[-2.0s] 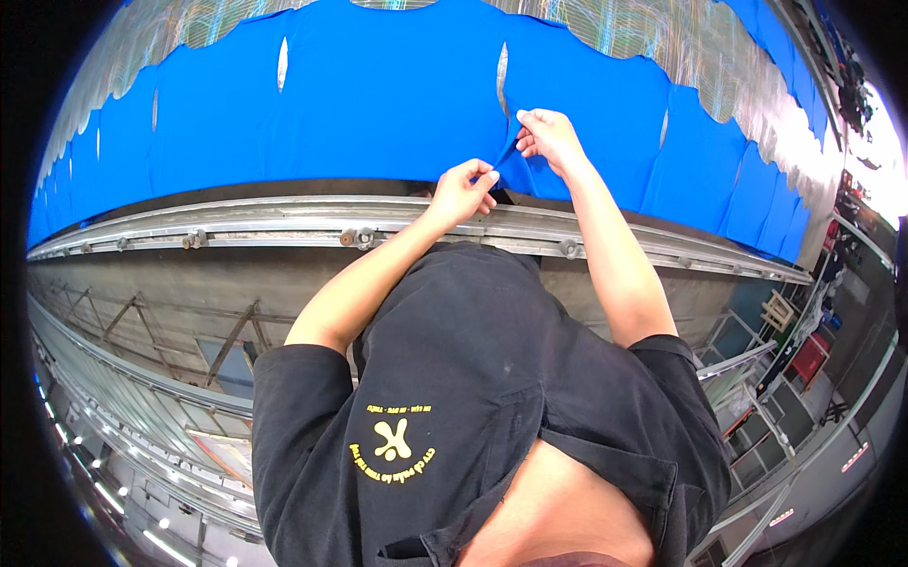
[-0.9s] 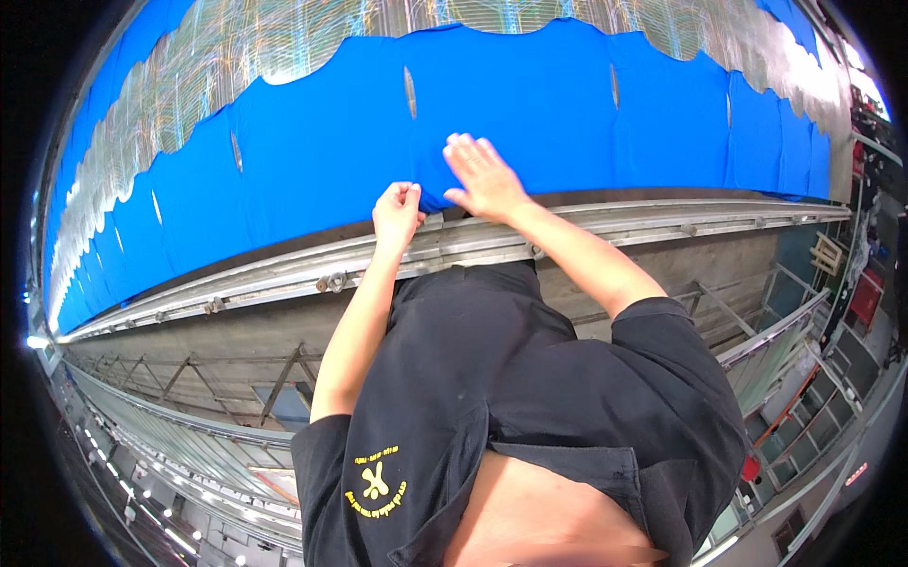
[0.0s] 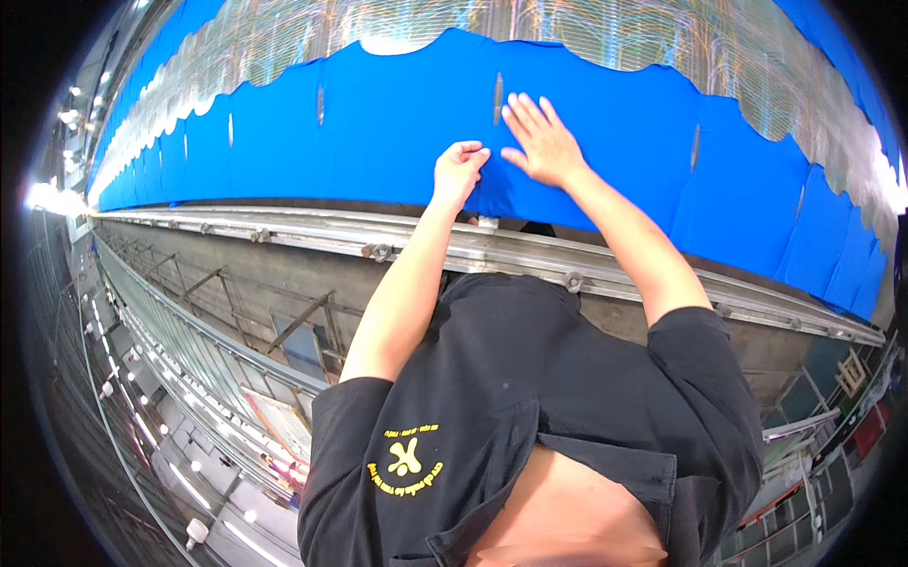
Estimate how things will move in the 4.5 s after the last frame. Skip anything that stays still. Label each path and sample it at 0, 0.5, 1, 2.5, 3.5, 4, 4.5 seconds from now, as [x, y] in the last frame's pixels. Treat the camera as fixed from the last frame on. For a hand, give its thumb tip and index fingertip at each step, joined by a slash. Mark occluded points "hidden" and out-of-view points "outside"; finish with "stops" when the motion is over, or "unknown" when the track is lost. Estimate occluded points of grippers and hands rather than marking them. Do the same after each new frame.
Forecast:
left hand: [488, 151]/[481, 146] [356, 183]/[363, 182] [274, 211]/[282, 209] [330, 144]/[335, 138] [316, 147]/[322, 146] [319, 151]/[324, 145] [311, 128]/[308, 103]
right hand: [505, 151]/[507, 108] [474, 210]/[475, 174] [308, 195]/[320, 186] [335, 195]/[342, 200] [326, 202]/[331, 199] [327, 197]/[334, 197] [332, 188]/[339, 193]

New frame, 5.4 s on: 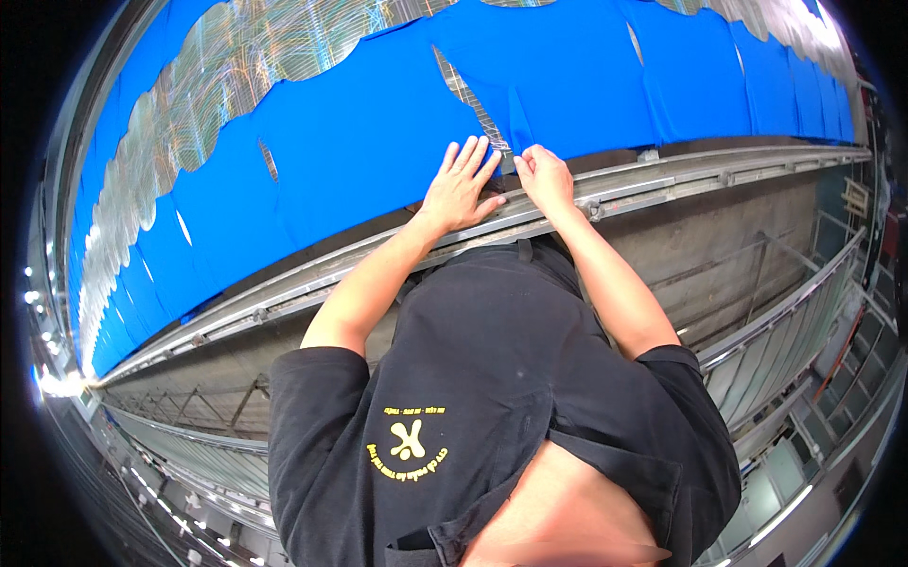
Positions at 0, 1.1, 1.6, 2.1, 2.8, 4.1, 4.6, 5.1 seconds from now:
left hand: [502, 196]/[498, 153] [490, 169]/[468, 169] [480, 171]/[479, 173] [470, 123]/[469, 130] [461, 129]/[460, 139] [243, 263]/[252, 260] [264, 259]/[271, 256] [242, 261]/[250, 257]
right hand: [516, 160]/[527, 162] [469, 111]/[486, 124] [467, 104]/[474, 117] [512, 140]/[512, 99] [450, 86]/[444, 48] [296, 244]/[308, 238] [281, 248]/[284, 227] [284, 226]/[287, 186]

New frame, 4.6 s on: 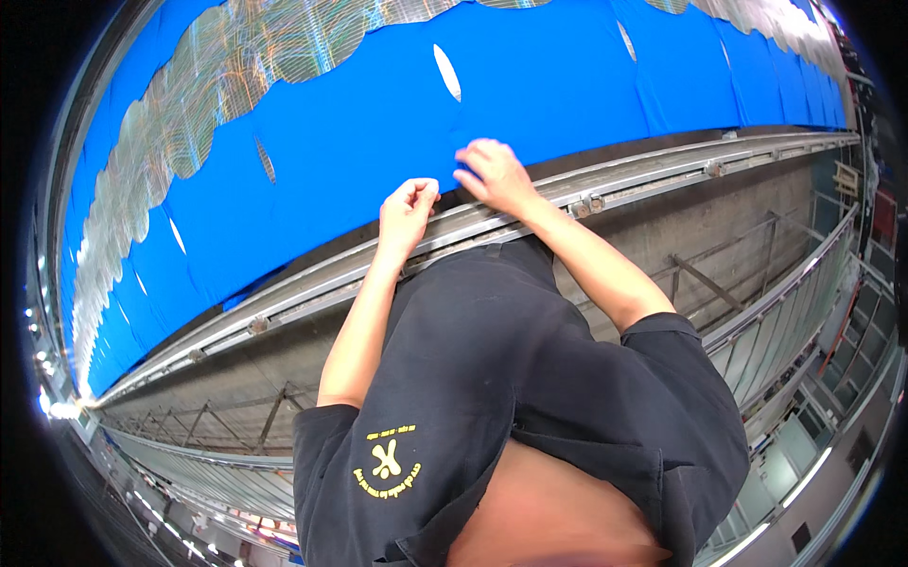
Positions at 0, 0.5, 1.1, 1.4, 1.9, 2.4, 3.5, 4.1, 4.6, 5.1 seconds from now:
left hand: [434, 185]/[435, 186] [390, 189]/[393, 189] [430, 274]/[426, 267] [409, 305]/[406, 294] [306, 438]/[300, 428] [224, 539]/[217, 536] [151, 468]/[145, 461] [155, 496]/[153, 494] [150, 488]/[148, 487] [150, 426]/[151, 424]
right hand: [460, 174]/[464, 149] [457, 151]/[466, 108] [521, 90]/[535, 58] [413, 205]/[394, 168] [303, 222]/[300, 189] [238, 256]/[226, 230] [190, 322]/[188, 313] [190, 317]/[198, 313] [196, 312]/[204, 308] [169, 302]/[166, 283]

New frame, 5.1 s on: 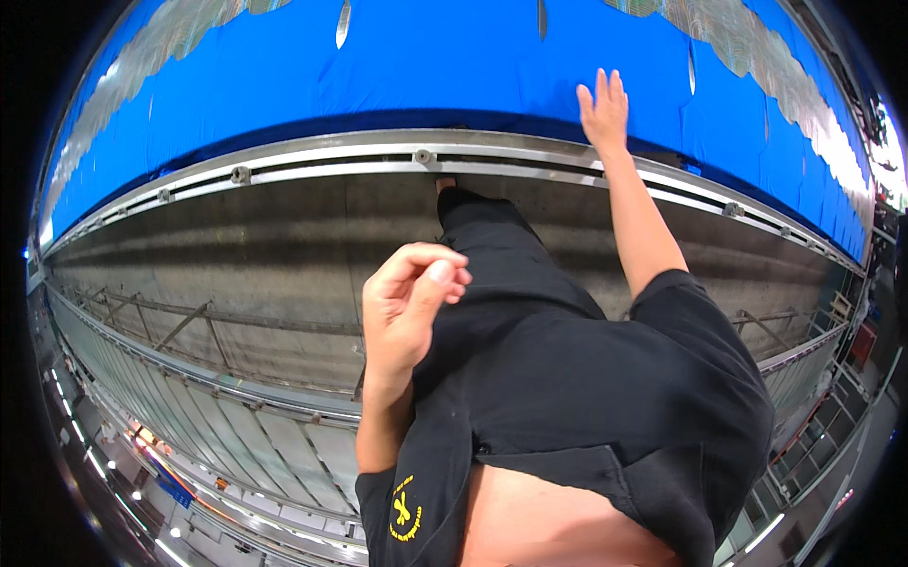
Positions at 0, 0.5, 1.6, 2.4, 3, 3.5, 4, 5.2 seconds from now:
blue fabric panel: hidden [264, 65] [264, 65] [264, 65] [264, 65] [264, 65] [251, 63] [214, 70]
left hand: [441, 267]/[457, 260] [312, 166]/[331, 160] [320, 147]/[333, 142] [174, 267]/[181, 258] [149, 256]/[160, 249] [135, 203]/[145, 198] [149, 131]/[157, 131] [234, 88]/[238, 83]
right hand: [579, 89]/[603, 70] [481, 104]/[508, 71] [429, 69]/[455, 38] [233, 116]/[238, 84] [199, 157]/[203, 123] [209, 139]/[216, 135] [231, 118]/[235, 121] [230, 137]/[232, 146]

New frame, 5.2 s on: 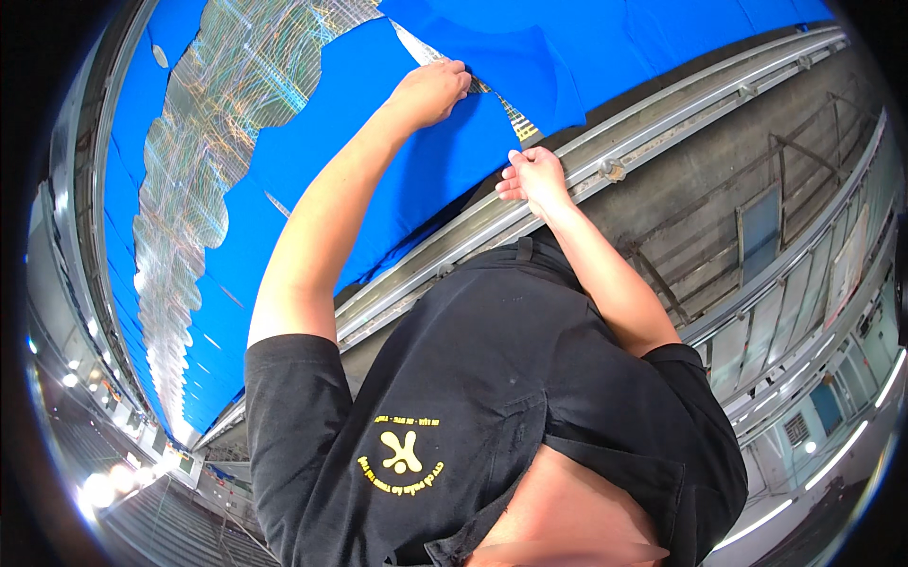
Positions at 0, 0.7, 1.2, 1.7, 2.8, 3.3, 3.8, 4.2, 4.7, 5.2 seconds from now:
blue fabric panel: [546, 43] [546, 43] [546, 43] [546, 43] [546, 43] [546, 43] [545, 34] [522, 46] [513, 39] [526, 33]
left hand: [461, 94]/[459, 86] [467, 105]/[462, 94] [454, 104]/[456, 100] [451, 121]/[457, 112] [459, 102]/[465, 86] [497, 150]/[468, 104] [504, 144]/[493, 123] [480, 132]/[479, 126] [473, 155]/[463, 155] [498, 160]/[484, 161]
right hand: [509, 151]/[512, 161] [508, 152]/[507, 153] [505, 160]/[509, 157] [498, 168]/[502, 167] [511, 159]/[518, 160] [512, 156]/[522, 156] [550, 117]/[560, 113] [501, 123]/[510, 118] [443, 110]/[463, 108] [456, 93]/[466, 104]

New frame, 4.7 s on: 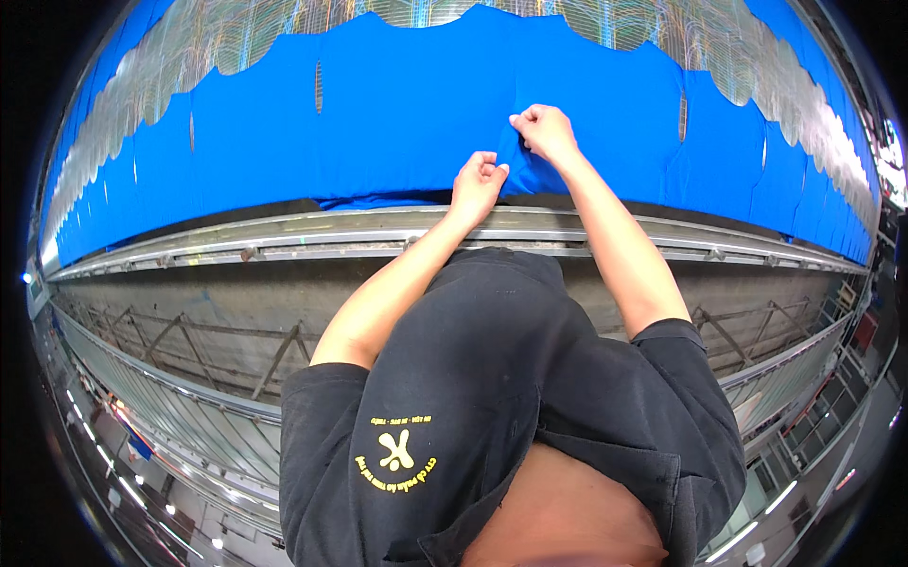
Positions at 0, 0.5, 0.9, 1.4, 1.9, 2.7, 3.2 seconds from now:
left hand: [505, 167]/[493, 162] [519, 184]/[506, 178] [507, 180]/[501, 172] [521, 149]/[512, 153] [499, 66]/[492, 81] [482, 60]/[475, 66] [401, 225]/[404, 223]
right hand: [508, 120]/[520, 130] [532, 116]/[530, 128] [538, 108]/[536, 115] [559, 131]/[586, 103] [505, 170]/[513, 132] [509, 76]/[522, 43] [495, 169]/[504, 130]

